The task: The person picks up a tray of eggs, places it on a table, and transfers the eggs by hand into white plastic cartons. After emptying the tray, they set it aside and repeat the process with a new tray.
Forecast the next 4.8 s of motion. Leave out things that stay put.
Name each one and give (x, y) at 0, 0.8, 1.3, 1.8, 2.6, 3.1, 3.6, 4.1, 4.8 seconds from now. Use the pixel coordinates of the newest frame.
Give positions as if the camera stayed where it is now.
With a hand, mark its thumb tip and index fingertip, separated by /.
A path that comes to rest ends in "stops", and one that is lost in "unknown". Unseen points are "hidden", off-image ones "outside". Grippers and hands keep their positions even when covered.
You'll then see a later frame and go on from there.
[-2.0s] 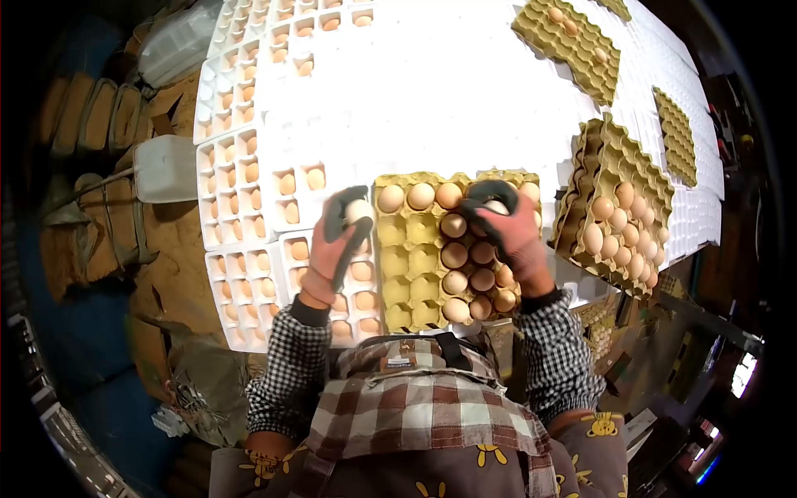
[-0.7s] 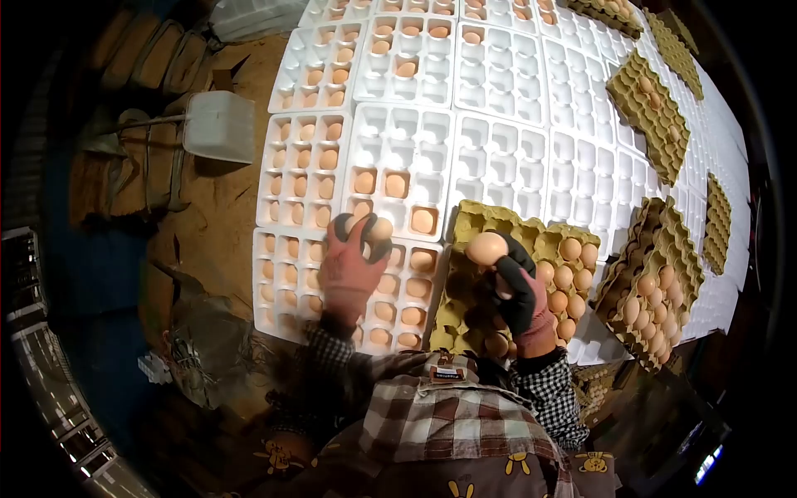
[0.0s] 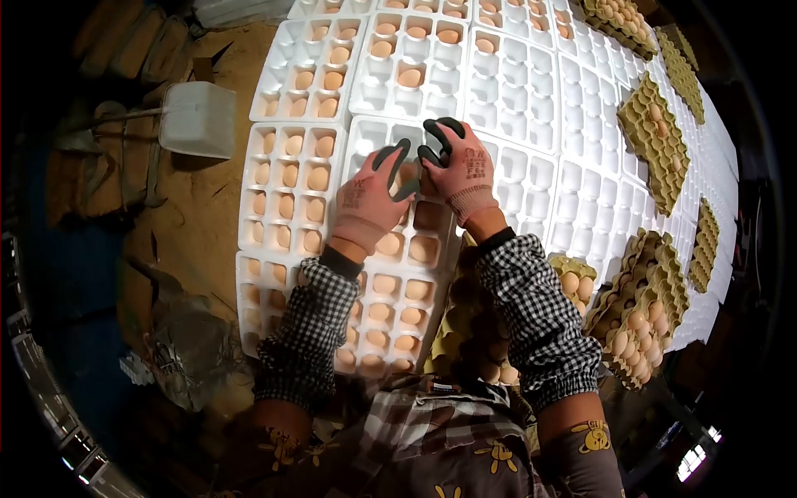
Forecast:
handful of brown eggs: hidden (496, 351) (507, 352) (519, 312) (364, 144) (365, 94) hidden hidden hidden
handful of brown eggs: hidden (525, 385) (548, 366) (558, 331) (531, 252) (437, 104) hidden hidden hidden
handful of brown eggs: hidden hidden hidden hidden hidden hidden hidden (532, 304) (565, 260)
handful of brown eggs: hidden hidden hidden hidden hidden hidden hidden (570, 316) (617, 297)
left hand: (407, 193)/(402, 146) (478, 382)/(503, 364) (504, 366)/(506, 335) (503, 349)/(518, 329) (384, 166)/(372, 127) (378, 110)/(373, 78) (384, 126)/(379, 91) (527, 321)/(542, 292) (565, 288)/(567, 269)
right hand: (419, 157)/(429, 124) (520, 393)/(532, 374) (551, 372)/(551, 353) (559, 345)/(557, 325) (539, 262)/(527, 240) (438, 126)/(431, 93) (589, 209)/(612, 172) (564, 327)/(572, 305) (631, 303)/(623, 277)

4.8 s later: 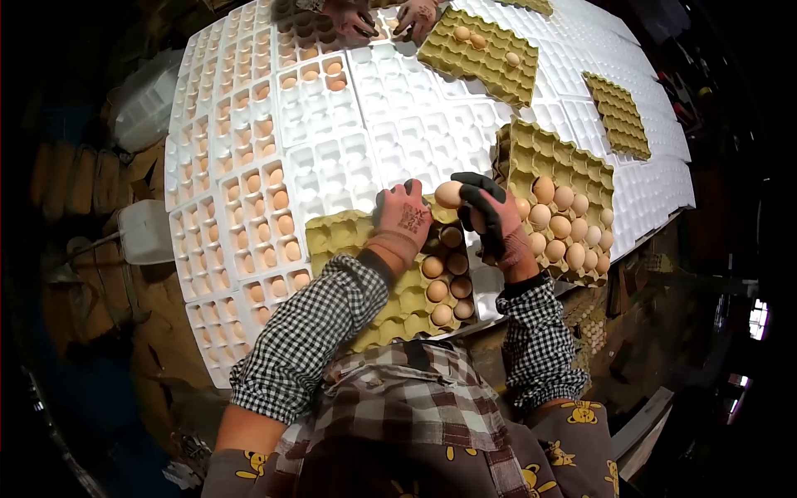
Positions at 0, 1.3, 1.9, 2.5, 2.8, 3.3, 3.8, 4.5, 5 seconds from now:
yellow-green pulp egg tray: (396, 276) (396, 276) (396, 276) (367, 260) (255, 282) stops
handful of brown eggs: (405, 199) (234, 108) hidden hidden hidden hidden hidden hidden hidden
handful of brown eggs: (453, 197) (261, 101) hidden hidden hidden hidden hidden hidden hidden
handful of brown eggs: hidden hidden hidden hidden hidden (263, 327) (231, 280) (253, 274) (268, 268)
handful of brown eggs: hidden hidden hidden hidden hidden (328, 311) (304, 282) (303, 259) (456, 80)
left hand: (422, 223)/(413, 205) (246, 113)/(234, 100) (297, 145)/(287, 119) (305, 315)/(283, 294) (212, 325)/(201, 313) (274, 342)/(254, 314) (245, 295)/(234, 269) (269, 301)/(259, 273) (272, 281)/(257, 255)
right hand: (467, 191)/(455, 177) (264, 104)/(269, 89) (312, 101)/(315, 76) (437, 280)/(458, 250) (316, 306)/(316, 270) (325, 312)/(328, 298) (309, 282)/(301, 268) (301, 291)/(294, 255) (465, 70)/(456, 72)

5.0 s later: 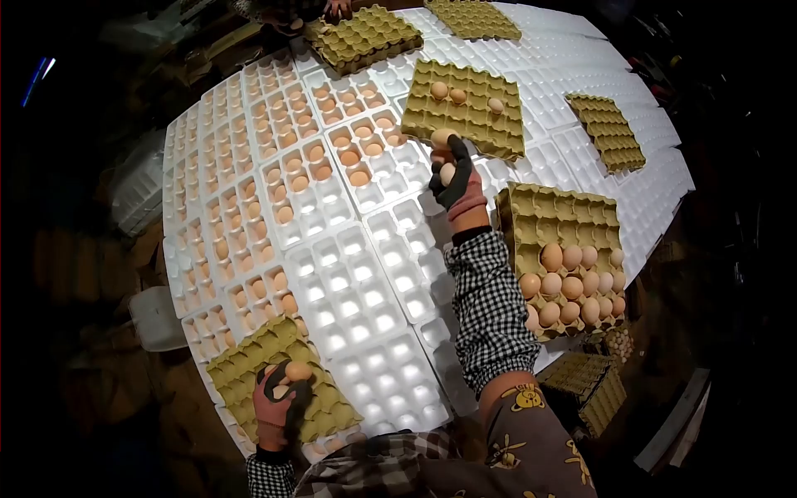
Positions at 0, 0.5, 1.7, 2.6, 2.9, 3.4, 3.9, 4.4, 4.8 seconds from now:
yellow-green pulp egg tray: (280, 383) (280, 383) (280, 383) (587, 268) (643, 179) (630, 135) (612, 122) (617, 106) (606, 105)
handful of brown eggs: (291, 376) (291, 250) hidden hidden hidden hidden hidden hidden hidden
handful of brown eggs: (445, 154) (364, 229) (315, 221) hidden hidden hidden hidden hidden hidden
left hand: (298, 389)/(278, 364) (303, 258)/(291, 245) (217, 278)/(210, 262) (307, 416)/(301, 389) (463, 380)/(449, 361) (522, 341)/(498, 331) (534, 314)/(510, 304) (541, 319)/(521, 302) (509, 279)/(499, 260)
right hand: (452, 143)/(443, 144) (372, 213)/(363, 210) (315, 234)/(308, 212) (623, 353)/(627, 336) (679, 232)/(680, 229) (605, 148)/(614, 125) (607, 145)/(611, 125) (619, 135)/(619, 110) (615, 249)/(595, 251)

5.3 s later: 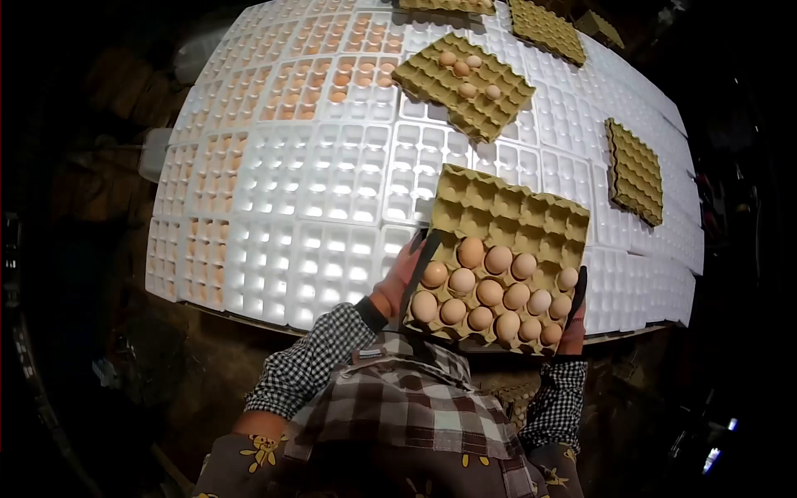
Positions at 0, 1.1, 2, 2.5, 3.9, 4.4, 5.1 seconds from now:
handful of brown eggs: hidden (469, 268) (318, 211) (315, 182) hidden hidden hidden
handful of brown eggs: hidden (499, 319) (351, 233) (350, 174) hidden hidden hidden
handful of brown eggs: hidden hidden hidden hidden (536, 255) (483, 268) (325, 151)
handful of brown eggs: hidden hidden hidden hidden (565, 295) (558, 298) (385, 161)
left hand: (436, 240)/(448, 233) (455, 306)/(476, 278) (319, 229)/(311, 200) (324, 192)/(323, 167) (530, 276)/(538, 255) (473, 298)/(490, 262) (331, 162)/(332, 144)
right hand: (579, 272)/(557, 262) (491, 335)/(498, 308) (352, 253)/(367, 220) (347, 169)/(361, 152) (563, 311)/(565, 297) (586, 302)/(569, 281) (388, 154)/(384, 151)

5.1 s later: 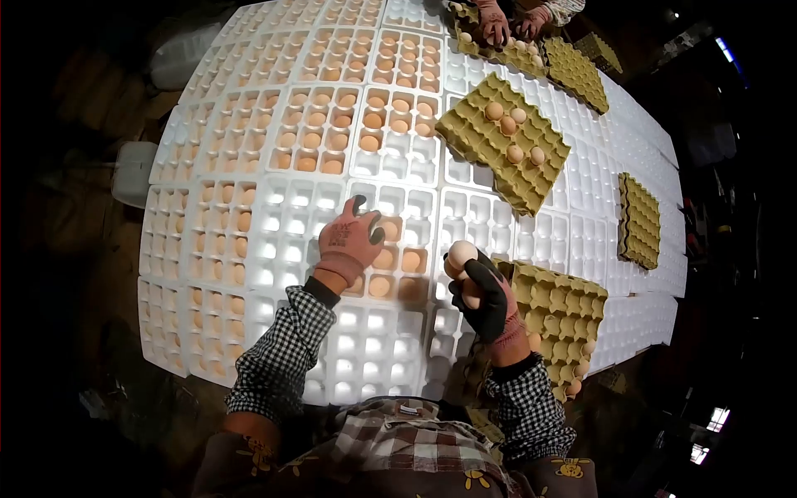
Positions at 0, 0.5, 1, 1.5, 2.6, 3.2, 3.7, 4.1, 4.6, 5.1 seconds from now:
yellow-green pulp egg tray: (548, 326) (548, 326) (548, 326) (548, 326) (548, 326) (548, 326) (548, 326) (548, 326) (592, 331) (652, 233)
handful of brown eggs: (463, 268) (420, 215) hidden hidden hidden hidden hidden hidden hidden hidden
pale egg: hidden (589, 348) (589, 348) (608, 356) (397, 161) hidden hidden hidden hidden hidden
handful of brown eggs: hidden hidden (583, 367) (595, 390) (436, 177) hidden hidden hidden hidden hidden
brown egg: hidden (531, 343) (531, 343) (531, 343) (531, 343) (531, 343) (536, 315) (503, 138) stops
handful of brown eggs: hidden hidden hidden hidden hidden (547, 346) (579, 317) (532, 149) stops
left hand: (376, 239)/(375, 214) (364, 214)/(365, 187) (495, 319)/(510, 295) (609, 370)/(612, 342) (402, 176)/(396, 149) (464, 293)/(475, 260) (543, 344)/(551, 303) (516, 150)/(510, 145) (566, 344)/(562, 311) (532, 330)/(513, 311)
right hand: (473, 265)/(457, 250) (399, 234)/(419, 201) (577, 373)/(592, 359) (605, 393)/(599, 379) (429, 183)/(445, 169) (559, 374)/(577, 331) (608, 337)/(602, 311) (584, 171)/(572, 163) (600, 368)/(612, 348) (671, 264)/(684, 265)

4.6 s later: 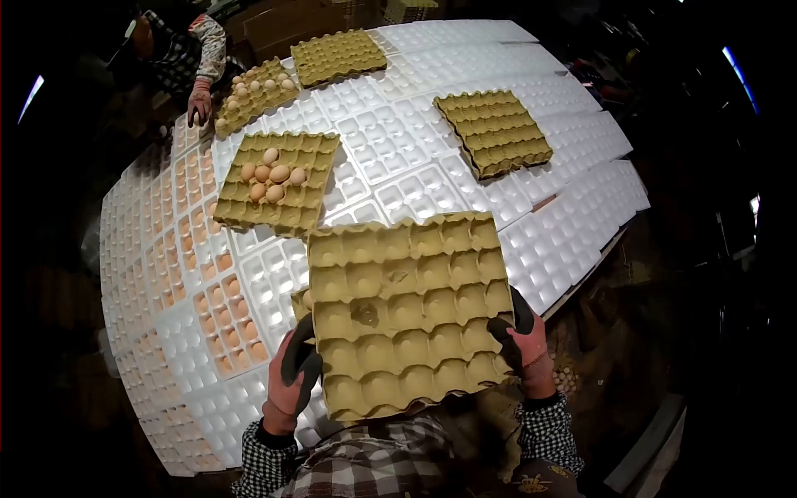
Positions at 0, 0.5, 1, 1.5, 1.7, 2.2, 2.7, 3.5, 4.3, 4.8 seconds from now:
yellow-green pulp egg tray: (411, 311) (507, 126) (503, 125) (495, 126) stops
handful of brown eggs: hidden hidden hidden (351, 402) (326, 414) (308, 369) (264, 399) (240, 399) hidden hidden
handful of brown eggs: hidden hidden hidden (390, 402) (381, 410) (376, 383) (353, 384) (265, 394) hidden hidden
handful of brown eggs: hidden hidden hidden hidden hidden hidden hidden hidden (316, 320) (304, 292)
handful of brown eggs: hidden hidden hidden hidden hidden hidden hidden hidden (346, 312) (331, 285)
left hand: (320, 357)/(311, 324) (283, 356)/(276, 344) (297, 360)/(286, 350) (358, 423)/(354, 402) (334, 429)/(317, 405) (319, 388)/(319, 366) (271, 405)/(251, 389) (251, 416)/(236, 400) (315, 340)/(308, 309) (307, 317)/(305, 290)
right hand: (499, 330)/(508, 295) (553, 138)/(574, 124) (476, 175)/(481, 142) (406, 422)/(385, 405) (396, 419)/(378, 400) (382, 387)/(375, 374) (348, 396)/(347, 379) (273, 415)/(263, 391) (354, 312)/(346, 297) (339, 300)/(332, 273)

